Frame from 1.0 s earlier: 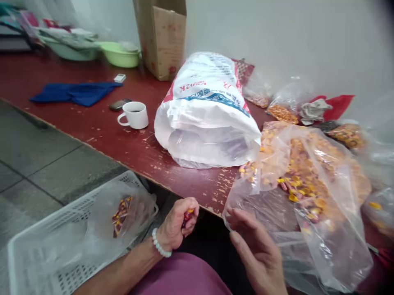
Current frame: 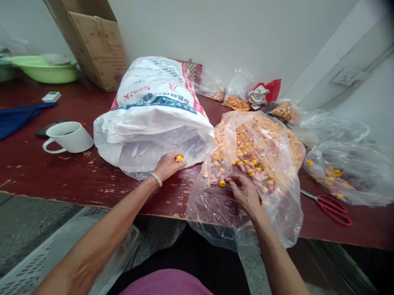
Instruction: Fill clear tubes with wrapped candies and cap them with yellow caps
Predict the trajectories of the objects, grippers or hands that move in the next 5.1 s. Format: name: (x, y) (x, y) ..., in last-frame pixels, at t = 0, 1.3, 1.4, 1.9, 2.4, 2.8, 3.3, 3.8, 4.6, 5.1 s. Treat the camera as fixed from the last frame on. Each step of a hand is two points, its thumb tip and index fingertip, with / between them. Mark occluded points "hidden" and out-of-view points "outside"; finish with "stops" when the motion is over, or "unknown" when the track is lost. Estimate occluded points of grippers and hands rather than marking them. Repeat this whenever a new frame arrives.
clear candy tube with yellow cap: (179, 158) (177, 223) (175, 220) (159, 229) (45, 267) hidden hidden hidden hidden hidden
yellow cap with wrapped candy: hidden (191, 222) (190, 219) (170, 228) hidden hidden hidden hidden hidden hidden
yellow cap with wrapped candy: hidden hidden hidden hidden hidden hidden (232, 184) (199, 195) (180, 217) (135, 150)
left hand: (185, 164)/(184, 163) (193, 236)/(191, 228) (191, 234)/(190, 227) (172, 236)/(178, 232) (63, 257)/(71, 245) (159, 170)/(167, 165) (178, 157)/(182, 154) (167, 176)/(170, 172) (183, 231)/(187, 222) (134, 155)/(138, 152)
right hand: (229, 181)/(227, 178) (213, 233)/(195, 221) (209, 229)/(198, 211) (160, 257)/(165, 221) (213, 207)/(218, 189) (230, 185)/(228, 177) (229, 184)/(232, 181) (201, 199)/(204, 190) (202, 228)/(183, 215) (218, 182)/(213, 175)

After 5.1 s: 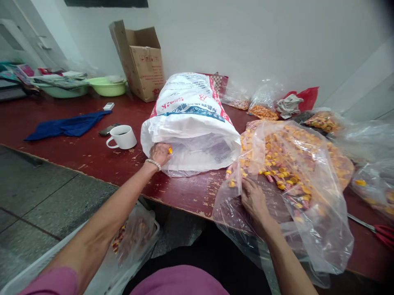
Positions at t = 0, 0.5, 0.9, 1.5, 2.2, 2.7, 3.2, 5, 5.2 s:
yellow cap with wrapped candy: (170, 151) (170, 153) (185, 192) (197, 211) (192, 214) (104, 227) (91, 244) hidden hidden
yellow cap with wrapped candy: hidden hidden (248, 190) (217, 211) (206, 215) (111, 226) (101, 240) hidden hidden
left hand: (169, 155)/(172, 153) (169, 153)/(172, 151) (200, 198)/(201, 190) (217, 228)/(217, 219) (212, 221)/(213, 221) (116, 225)/(112, 224) (99, 230)/(107, 229) unknown
right hand: (244, 189)/(239, 181) (241, 191)/(235, 184) (246, 192)/(248, 186) (239, 214)/(228, 208) (194, 235)/(202, 205) (248, 190)/(247, 186) (233, 186)/(232, 184) (240, 182)/(239, 181) (240, 182)/(239, 182)

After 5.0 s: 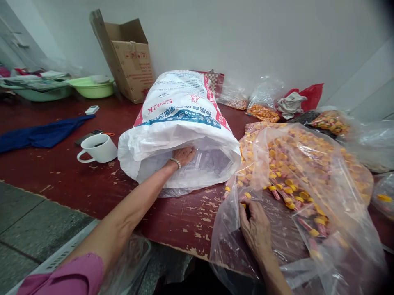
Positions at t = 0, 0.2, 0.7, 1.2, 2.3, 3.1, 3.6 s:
yellow cap with wrapped candy: hidden (244, 206) (245, 234) (212, 264) (193, 238) (180, 177) (163, 217)
yellow cap with wrapped candy: hidden hidden hidden hidden hidden (251, 209) (199, 219)
right hand: (241, 205)/(239, 202) (240, 205)/(239, 203) (257, 241)/(256, 234) (219, 277)/(219, 278) (233, 250)/(236, 226) (245, 210)/(249, 209) (189, 226)/(202, 207)

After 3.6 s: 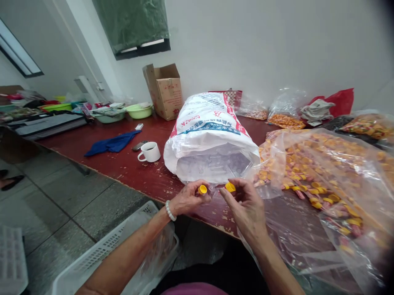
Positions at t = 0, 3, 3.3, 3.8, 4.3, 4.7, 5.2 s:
yellow cap with wrapped candy: (203, 190) hidden (175, 220) (119, 244) hidden hidden hidden
yellow cap with wrapped candy: (228, 188) hidden hidden (125, 246) hidden hidden hidden
yellow cap with wrapped candy: hidden hidden hidden hidden hidden (275, 210) (267, 209)

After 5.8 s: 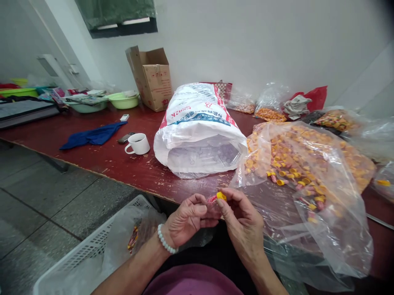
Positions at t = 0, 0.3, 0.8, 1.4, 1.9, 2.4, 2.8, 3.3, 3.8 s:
yellow cap with wrapped candy: (217, 197) (210, 206) (211, 203) (193, 158) (193, 166) (198, 228) (207, 273) (213, 276) (207, 268)
yellow cap with wrapped candy: hidden hidden hidden hidden hidden hidden (274, 185) (240, 239) (227, 239)
left hand: (205, 207)/(205, 201) (211, 213)/(212, 207) (213, 209)/(216, 202) (192, 161)/(197, 159) (201, 170)/(202, 165) (218, 207)/(219, 201) (229, 256)/(232, 250) (231, 254)/(234, 256) (228, 237)/(236, 249)
right hand: (220, 202)/(221, 192) (202, 220)/(209, 198) (205, 225)/(209, 194) (278, 185)/(275, 182) (270, 181)/(271, 179) (261, 175)/(263, 173) (272, 193)/(269, 183) (238, 247)/(241, 239) (212, 278)/(227, 233)

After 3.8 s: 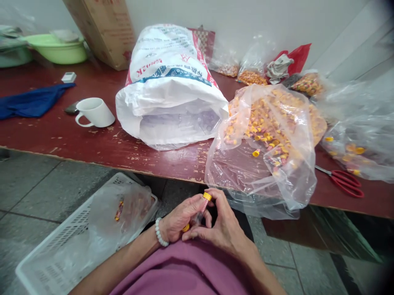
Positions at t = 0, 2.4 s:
large clear plastic bag of yellow caps and candies: (266, 144) (278, 146)
left hand: (206, 199)/(213, 207) (251, 131)/(252, 135)
right hand: (192, 232)/(205, 195) (279, 162)/(275, 157)

